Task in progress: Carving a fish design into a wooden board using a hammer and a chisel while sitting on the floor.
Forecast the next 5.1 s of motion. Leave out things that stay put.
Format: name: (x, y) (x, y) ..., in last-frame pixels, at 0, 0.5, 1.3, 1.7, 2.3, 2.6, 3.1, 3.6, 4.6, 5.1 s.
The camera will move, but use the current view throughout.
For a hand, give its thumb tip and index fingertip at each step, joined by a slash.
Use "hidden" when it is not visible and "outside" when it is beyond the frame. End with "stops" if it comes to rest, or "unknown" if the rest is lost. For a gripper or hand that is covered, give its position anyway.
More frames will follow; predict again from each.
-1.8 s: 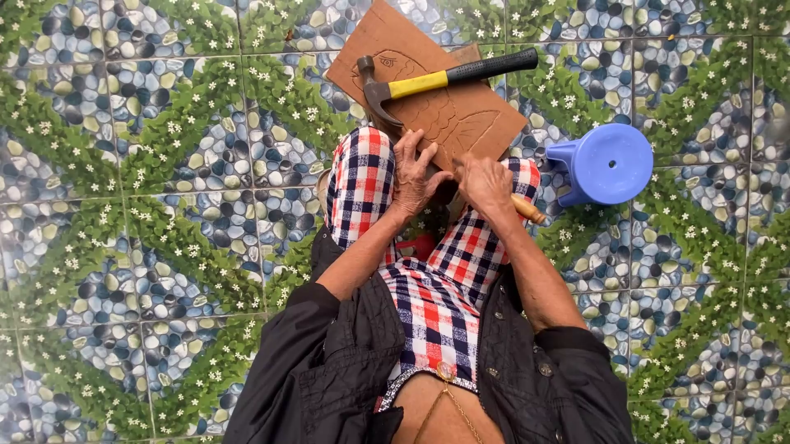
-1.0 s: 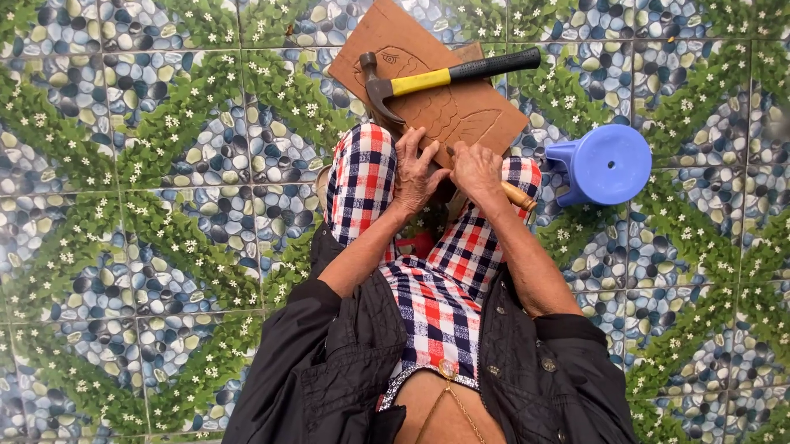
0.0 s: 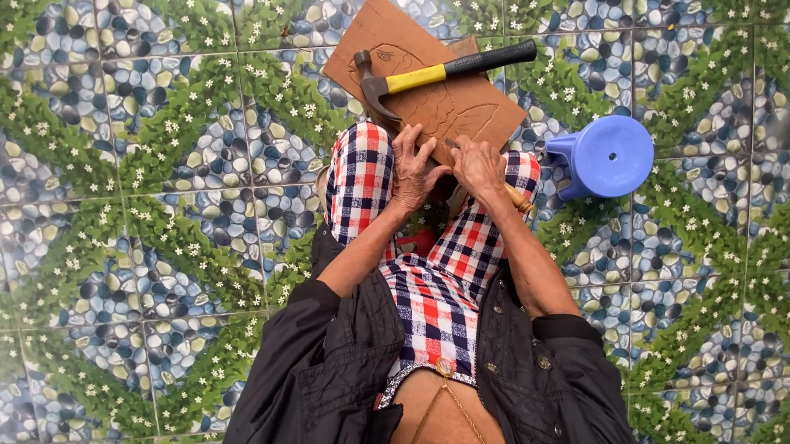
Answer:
wooden-handled chisel: (499, 184) (497, 176) (512, 193) (518, 208) (515, 200) (504, 190) (498, 175) (497, 177) stops
left hand: (451, 168)/(434, 141) (446, 166)/(433, 140) (456, 155)/(445, 109) (462, 193)/(471, 144) (470, 237)/(467, 227) (458, 210)/(452, 202) (440, 191)/(448, 160) (440, 192)/(448, 160) (443, 185)/(450, 157) (444, 186)/(449, 159)
right hand: (454, 154)/(458, 156) (451, 149)/(456, 153) (499, 168)/(493, 174) (523, 160)/(515, 171) (508, 158)/(501, 167) (492, 159)/(486, 160) (457, 141)/(467, 146) (459, 139)/(465, 145) (459, 146)/(463, 155) (450, 152)/(462, 152)

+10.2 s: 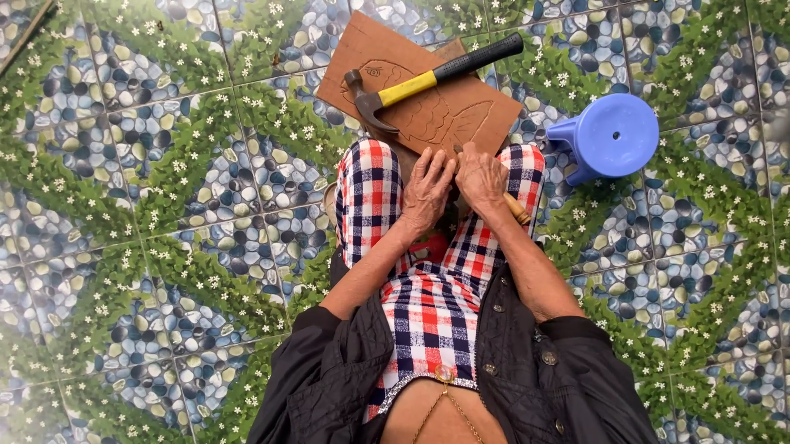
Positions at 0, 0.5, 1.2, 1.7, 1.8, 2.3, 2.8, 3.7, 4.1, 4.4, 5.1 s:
wooden-handled chisel: (497, 189) (500, 189) (499, 188) (497, 180) (498, 178) (499, 181) (498, 178) (499, 176) stops

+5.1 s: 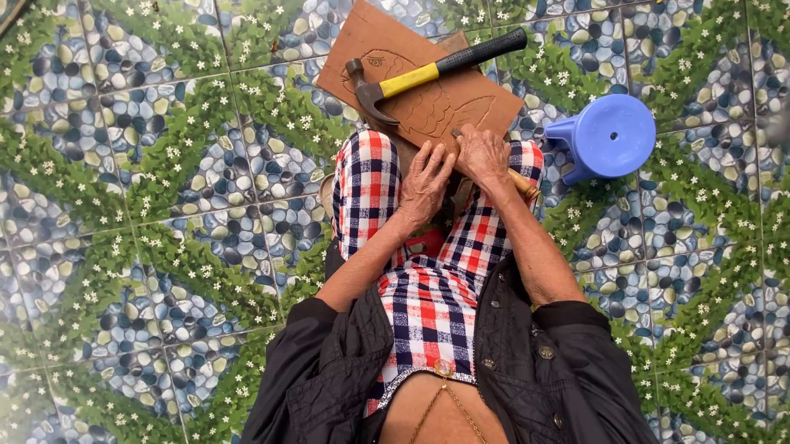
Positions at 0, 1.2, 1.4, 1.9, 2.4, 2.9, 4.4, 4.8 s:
wooden-handled chisel: (500, 168) (496, 172) (500, 176) (496, 171) (495, 153) (496, 155) (507, 157) (521, 60)
left hand: (445, 179)/(452, 156) (444, 178)/(450, 156) (444, 178)/(452, 157) (445, 180)/(450, 160) (470, 176)/(461, 169) (476, 185)/(479, 169) (439, 170)/(439, 145) (383, 133)/(351, 134)
right hand: (460, 138)/(466, 144) (458, 141)/(464, 149) (461, 149)/(467, 156) (458, 140)/(465, 147) (478, 132)/(476, 143) (478, 135)/(476, 132) (483, 140)/(487, 136) (477, 59)/(453, 45)

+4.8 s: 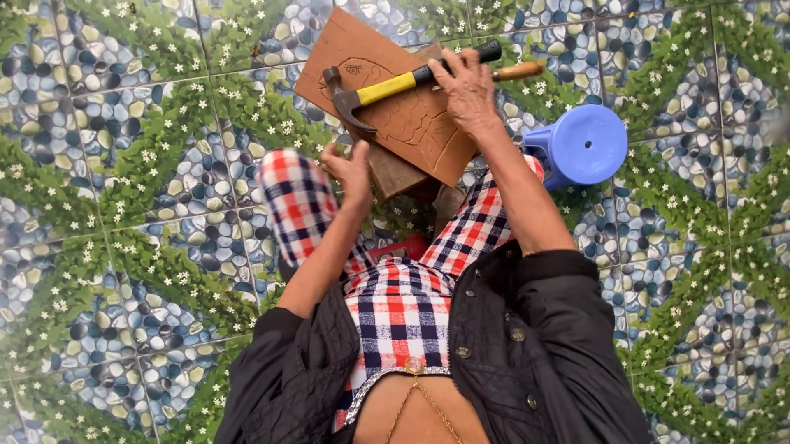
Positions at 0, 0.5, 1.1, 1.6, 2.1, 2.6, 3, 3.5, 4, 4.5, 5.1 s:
wooden board with carved fish: (395, 97) (396, 99) (387, 103) (398, 101) (391, 97) (372, 93) (375, 98) stops
yellow and black claw hammer: (402, 83) (413, 122) (573, 146) (616, 204) (641, 195) (503, 125) (446, 124) stops
wooden-handled chisel: (497, 75) (495, 113) (564, 220) (565, 255) (565, 258) (523, 215) (499, 190) (501, 184) (522, 185) (494, 183) (450, 205)
left hand: (364, 144)/(332, 145) (325, 89)/(315, 83) (269, 78)/(286, 63) (274, 62)/(289, 55) (265, 59)/(279, 52) (281, 60)/(286, 61) (287, 78)/(298, 78) (360, 133)/(363, 127) (410, 174)/(409, 162) stops
right hand: (456, 73)/(432, 59) (440, 132)/(457, 120) (545, 197)/(556, 192) (566, 242)/(575, 238) (583, 232)/(584, 225) (492, 172)/(505, 160) (454, 162)/(469, 148) (476, 167)/(476, 151) (506, 172)/(503, 159) (480, 161)/(479, 154) (424, 163)/(424, 157)

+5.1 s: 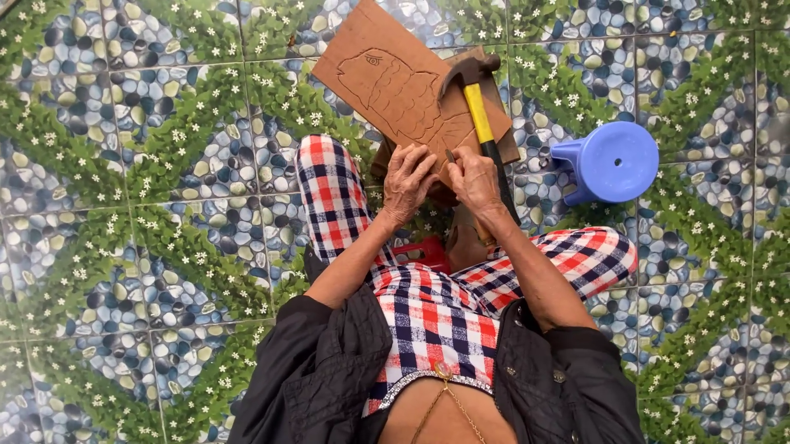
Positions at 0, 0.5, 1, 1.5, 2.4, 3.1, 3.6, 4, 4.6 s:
wooden-handled chisel: (474, 207) (467, 208) (464, 211) (457, 214) (469, 191) (485, 168) (486, 168) (482, 168) (464, 179)
left hand: (440, 173)/(435, 156) (439, 173)/(435, 157) (438, 173)/(434, 157) (435, 173)/(434, 158) (443, 189)/(440, 191) (449, 186)/(448, 174) (442, 181)/(412, 134) stops
right hand: (452, 162)/(452, 157) (443, 161)/(451, 160) (441, 165)/(450, 163) (440, 164)/(447, 163) (459, 139)/(466, 135) (467, 152)/(465, 127) (469, 158)/(458, 128) (470, 153)/(456, 125) (448, 167)/(449, 137)

